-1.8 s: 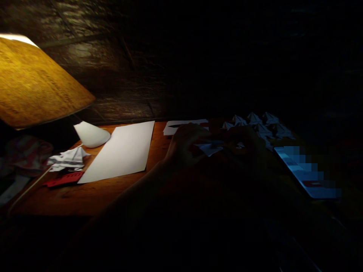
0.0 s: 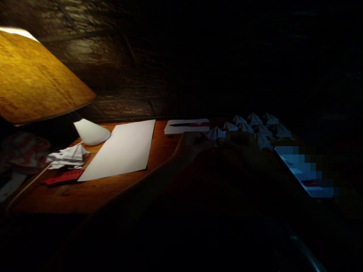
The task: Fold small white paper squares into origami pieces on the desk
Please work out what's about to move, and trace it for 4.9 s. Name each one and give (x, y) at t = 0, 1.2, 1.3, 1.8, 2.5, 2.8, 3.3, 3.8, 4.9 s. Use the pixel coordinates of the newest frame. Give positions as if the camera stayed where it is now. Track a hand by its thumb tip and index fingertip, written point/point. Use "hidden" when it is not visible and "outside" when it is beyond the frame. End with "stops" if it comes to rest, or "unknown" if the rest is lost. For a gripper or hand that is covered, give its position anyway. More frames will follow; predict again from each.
white folded paper origami piece: (216, 134) (215, 134) (215, 133) (213, 137) (214, 136) (213, 136) (210, 134) stops
left hand: (220, 141)/(212, 148) (217, 136)/(209, 145) (216, 135)/(207, 143) (218, 138)/(209, 145) (219, 140)/(209, 145) (219, 139)/(214, 146) (216, 137)/(212, 142) (215, 139)/(210, 140) (216, 136)/(211, 136)
right hand: (217, 138)/(226, 147) (214, 142)/(222, 145) (214, 142)/(222, 145) (210, 147)/(222, 148) (214, 142)/(222, 146) (213, 144)/(221, 146) (213, 142)/(221, 145) (217, 139)/(217, 142) (211, 145)/(216, 141)

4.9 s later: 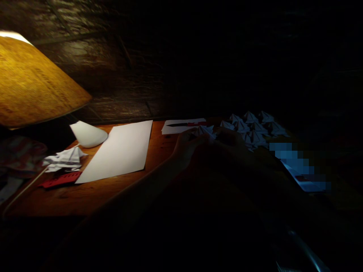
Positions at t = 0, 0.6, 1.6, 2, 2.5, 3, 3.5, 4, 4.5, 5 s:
white folded paper origami piece: (205, 132) (211, 131) (213, 132) (213, 129) (214, 132) (212, 135) (211, 137) (208, 140) stops
left hand: (211, 135)/(207, 135) (210, 137)/(208, 137) (215, 144)/(213, 144) (214, 142)/(211, 144) (206, 135)/(205, 136) (205, 136)/(204, 139) (204, 132)/(204, 137) (207, 135)/(203, 139) (203, 133)/(202, 138) (204, 133)/(200, 138)
right hand: (206, 143)/(212, 139) (211, 136)/(215, 136) (212, 135)/(217, 141) (213, 134)/(218, 142) (210, 137)/(221, 143) unknown

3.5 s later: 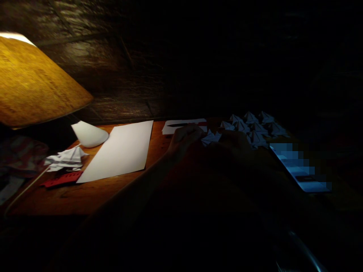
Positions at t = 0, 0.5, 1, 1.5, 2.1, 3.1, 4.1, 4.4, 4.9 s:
left hand: (204, 132)/(204, 137) (207, 135)/(203, 139) (203, 133)/(202, 138) (204, 133)/(201, 138) (202, 131)/(198, 134) (208, 135)/(204, 136) (209, 135)/(203, 127) (210, 136)/(204, 129) (203, 134)/(198, 127)
right hand: (209, 142)/(216, 145) (207, 145)/(215, 149) (215, 137)/(215, 145) (210, 142)/(209, 145) (213, 136)/(215, 143) (207, 142)/(208, 141) (208, 141)/(209, 137) (207, 142)/(210, 141) (212, 137)/(214, 142)

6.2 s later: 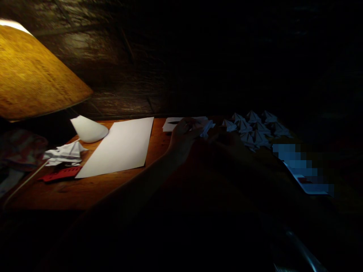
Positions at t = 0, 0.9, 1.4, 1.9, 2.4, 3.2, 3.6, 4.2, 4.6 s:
white folded paper origami piece: (207, 128) (213, 129) (211, 128) (202, 128) (207, 143) (208, 143) (208, 137) (203, 148) (202, 147)
left hand: (204, 130)/(196, 123) (213, 143)/(211, 130) (210, 140)/(213, 134) (198, 134)/(195, 132) (205, 149)/(208, 134) (209, 147)/(208, 137) (208, 137)/(204, 130) (198, 138)/(195, 135) (203, 149)/(202, 139)
right hand: (208, 141)/(211, 144) (211, 144)/(216, 143) (211, 142)/(218, 146) (216, 136)/(220, 138) (210, 140)/(214, 144) (214, 136)/(217, 137) (217, 131)/(218, 133) (225, 130)/(228, 128) (222, 140)/(219, 143)

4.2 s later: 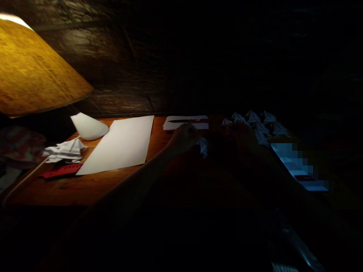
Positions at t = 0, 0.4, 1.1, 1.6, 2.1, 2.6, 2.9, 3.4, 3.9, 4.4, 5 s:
white folded paper origami piece: (203, 147) (202, 145) (201, 145) (199, 144) (200, 143) (200, 143) (198, 143) (198, 143) (198, 143) (202, 141) (220, 139)
left hand: (198, 137)/(195, 133) (203, 147)/(202, 138) (200, 147)/(210, 140) (199, 146)/(207, 141) (199, 146)/(206, 140) (198, 145)/(206, 139) (194, 139)/(200, 127) (193, 135)/(193, 137) (197, 148)/(201, 134) (200, 143)/(202, 132) (221, 143)/(224, 132)
right hand: (226, 129)/(228, 127) (222, 138)/(219, 141) (217, 144)/(210, 141) (216, 145)/(209, 142) (216, 147)/(207, 143) (216, 147)/(207, 143) (220, 142)/(209, 135) (227, 131)/(221, 130) (260, 117)/(251, 114) (243, 164)/(236, 159) (248, 154)/(242, 151)

